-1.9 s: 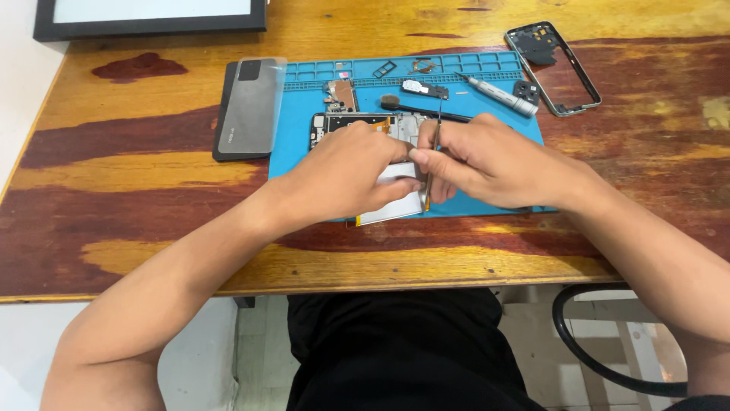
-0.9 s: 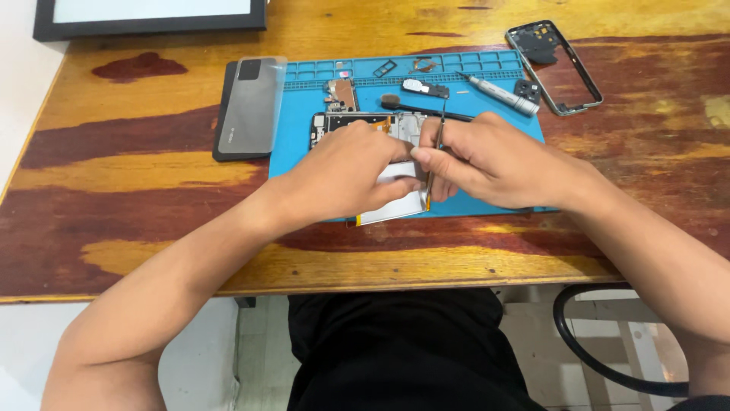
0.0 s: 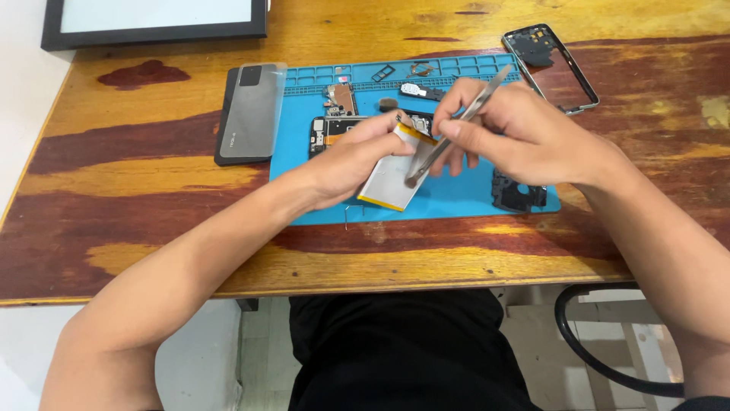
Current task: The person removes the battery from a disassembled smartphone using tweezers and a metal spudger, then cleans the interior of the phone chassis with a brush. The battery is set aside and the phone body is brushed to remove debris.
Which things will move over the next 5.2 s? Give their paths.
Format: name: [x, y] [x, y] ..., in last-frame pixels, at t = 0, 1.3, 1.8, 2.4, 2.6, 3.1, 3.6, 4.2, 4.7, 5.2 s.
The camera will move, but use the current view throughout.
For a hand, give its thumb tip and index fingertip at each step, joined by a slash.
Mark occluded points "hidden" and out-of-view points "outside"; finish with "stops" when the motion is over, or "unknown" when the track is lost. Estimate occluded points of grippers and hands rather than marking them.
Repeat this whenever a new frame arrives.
silver phone battery with yellow edges: [398, 168] [392, 170] [393, 169] [395, 169] [392, 168] [387, 156] stops
metal spudger: [459, 126] [436, 161] [436, 163] [439, 144] [451, 178] [449, 175] [441, 178] [440, 175] [422, 184] [428, 180]
left hand: [412, 143]/[426, 135] [402, 105]/[437, 153] [401, 103]/[440, 145] [388, 95]/[439, 142] [383, 95]/[434, 141] [368, 92]/[423, 120] [367, 104]/[422, 127] stops
right hand: [448, 129]/[444, 136] [427, 178]/[420, 182] [427, 180]/[418, 189] [443, 142]/[452, 158] [444, 188]/[437, 174] [449, 185]/[436, 174] [446, 183]/[433, 177] [445, 183]/[440, 175] [431, 183]/[413, 174] [439, 181]/[440, 175]

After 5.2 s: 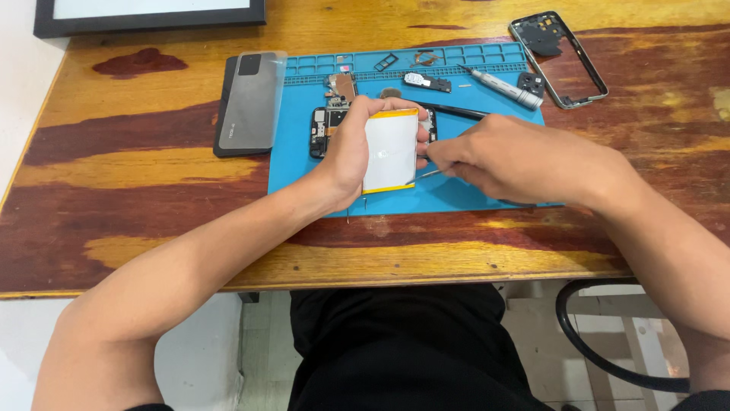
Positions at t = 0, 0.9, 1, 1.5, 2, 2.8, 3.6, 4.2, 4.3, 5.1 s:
silver phone battery with yellow edges: [390, 151] [388, 152] [389, 152] [389, 154] [390, 153] [391, 153] [392, 153] [393, 146] [387, 138] [359, 123]
metal spudger: [433, 174] [430, 175] [432, 174] [432, 176] [428, 175] [411, 178] [409, 177] [471, 113] [481, 105] [443, 119]
left hand: [376, 96]/[423, 119] [376, 97]/[423, 118] [377, 97]/[424, 118] [378, 100]/[423, 120] [378, 96]/[420, 118] [378, 96]/[422, 117] [379, 98]/[422, 118] [377, 104]/[415, 108] [367, 103]/[408, 104] [338, 87]/[373, 70]
right hand: [444, 174]/[445, 168] [446, 173]/[437, 171] [445, 175]/[444, 172] [447, 177]/[446, 174] [450, 178]/[444, 171] [446, 181]/[429, 173] [429, 184]/[419, 176] [452, 123]/[461, 116] [469, 105]/[471, 107] [449, 113]/[440, 113]

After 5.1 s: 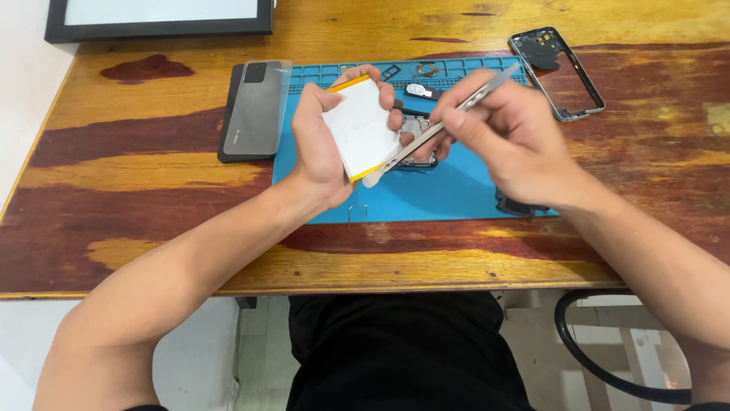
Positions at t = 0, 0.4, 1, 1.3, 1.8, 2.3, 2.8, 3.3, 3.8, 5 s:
silver phone battery with yellow edges: [360, 127] [360, 124] [362, 125] [360, 124] [359, 125] [390, 164] [389, 167] [393, 167] stops
metal spudger: [443, 124] [440, 122] [447, 122] [446, 123] [448, 128] [453, 156] [456, 195] [444, 199] [429, 197] [432, 194]
left hand: [339, 91]/[374, 75] [338, 91]/[373, 73] [338, 92]/[371, 73] [336, 91]/[370, 71] [336, 91]/[369, 72] [395, 108]/[425, 123] [398, 109]/[419, 131] [400, 108]/[418, 132] [402, 102]/[423, 132] [399, 103]/[424, 135]
right hand: [449, 119]/[440, 118] [450, 123]/[439, 119] [450, 122]/[439, 120] [451, 121]/[440, 119] [450, 131]/[439, 127] [436, 176]/[436, 163] [420, 223]/[418, 200] [419, 222]/[418, 201] [417, 221]/[418, 202] [417, 215]/[421, 197]

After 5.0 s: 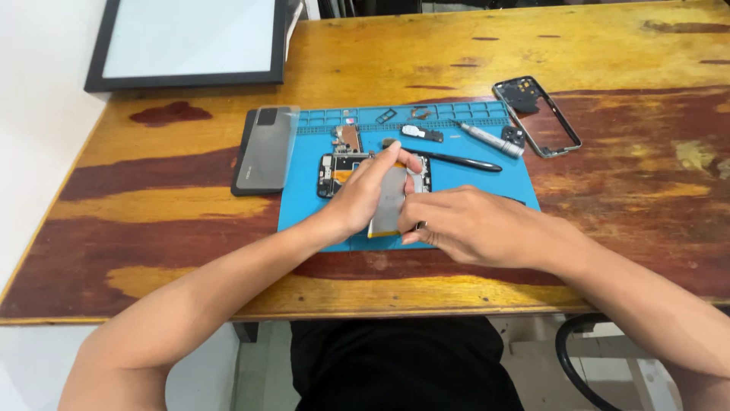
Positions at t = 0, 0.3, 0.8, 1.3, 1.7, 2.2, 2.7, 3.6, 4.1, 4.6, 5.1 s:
silver phone battery with yellow edges: [389, 202] [387, 205] [379, 167] [398, 175] [406, 167] [417, 163] [416, 159] [450, 115] [447, 119] [436, 130] [433, 134]
metal spudger: [419, 226] [416, 222] [464, 130] [444, 148] [445, 168] [447, 194] stops
phone chassis with orange flex cable: [360, 174] [360, 174] [360, 174] [360, 174] [360, 174] [360, 174] [360, 174] [375, 184] stops
left hand: [391, 149]/[415, 176] [391, 150]/[415, 170] [396, 147]/[367, 109] [408, 160]/[393, 139] [408, 155]/[390, 149] [409, 159]/[385, 147] [405, 152]/[386, 137] [372, 224]/[367, 144] [371, 212]/[366, 147] [375, 219]/[363, 162] [388, 216]/[376, 167]
right hand: [409, 246]/[412, 230] [412, 242]/[415, 229] [451, 136]/[452, 141] [449, 155]/[446, 139] [449, 174]/[440, 162] [440, 192]/[428, 135] [432, 174]/[428, 152] [463, 117]/[469, 112] [460, 119]/[465, 114] [450, 128]/[452, 119] [447, 134]/[452, 126]

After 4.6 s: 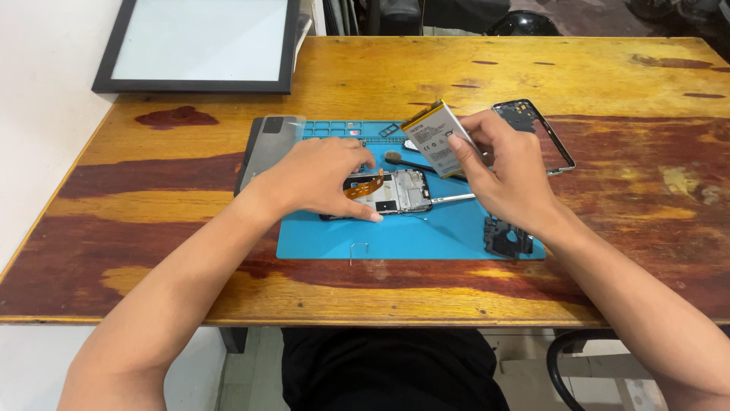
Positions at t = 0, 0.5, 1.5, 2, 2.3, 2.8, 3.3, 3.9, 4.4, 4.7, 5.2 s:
silver phone battery with yellow edges: [439, 139] [436, 144] [449, 139] [459, 132] [471, 126] [431, 160] [410, 166] [407, 168] [409, 174] [472, 158] [470, 164]
phone chassis with orange flex cable: [376, 193] [377, 192] [375, 193] [378, 191] [377, 191] [374, 193] [371, 195] [372, 197] [367, 195] [371, 194] [372, 153]
left hand: [376, 224]/[366, 168] [388, 221]/[378, 173] [378, 184]/[364, 172] [377, 224]/[363, 178] [377, 221]/[365, 172] [368, 198]/[341, 184] [337, 196]/[329, 180] [353, 200]/[346, 181] [352, 218]/[349, 170] [357, 219]/[355, 165] [334, 169]/[365, 165]
right hand: [452, 138]/[454, 129] [449, 143]/[454, 136] [450, 147]/[468, 141] [464, 130]/[477, 126] [479, 118]/[490, 114] [441, 155]/[465, 166] [431, 153]/[434, 168] [432, 167]/[428, 128] [445, 152]/[429, 124] [489, 120]/[480, 104] [480, 146]/[483, 138]

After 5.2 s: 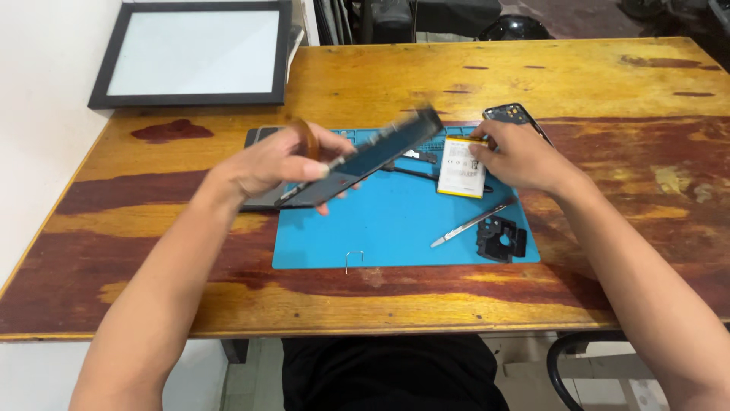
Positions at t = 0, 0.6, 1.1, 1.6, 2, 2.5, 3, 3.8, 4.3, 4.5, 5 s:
silver phone battery with yellow edges: [462, 168] [457, 167] [438, 165] stops
metal spudger: [472, 223] [472, 223] [445, 222] [433, 184] [442, 160] [442, 131] [414, 138] stops
phone chassis with orange flex cable: [359, 161] [361, 163] [356, 162] [360, 169] [366, 175] [362, 176] [354, 171] stops
left hand: [326, 177]/[358, 171] [356, 163]/[398, 141] [305, 113]/[388, 136] [311, 115]/[389, 131] [321, 117]/[398, 142] [325, 117]/[388, 134] [314, 110]/[372, 106] stops
right hand: [474, 149]/[477, 140] [466, 176]/[461, 146] [446, 226]/[447, 214] [438, 187]/[446, 185] [436, 166]/[442, 163] [443, 143]/[441, 131] [441, 159]/[424, 130] stops

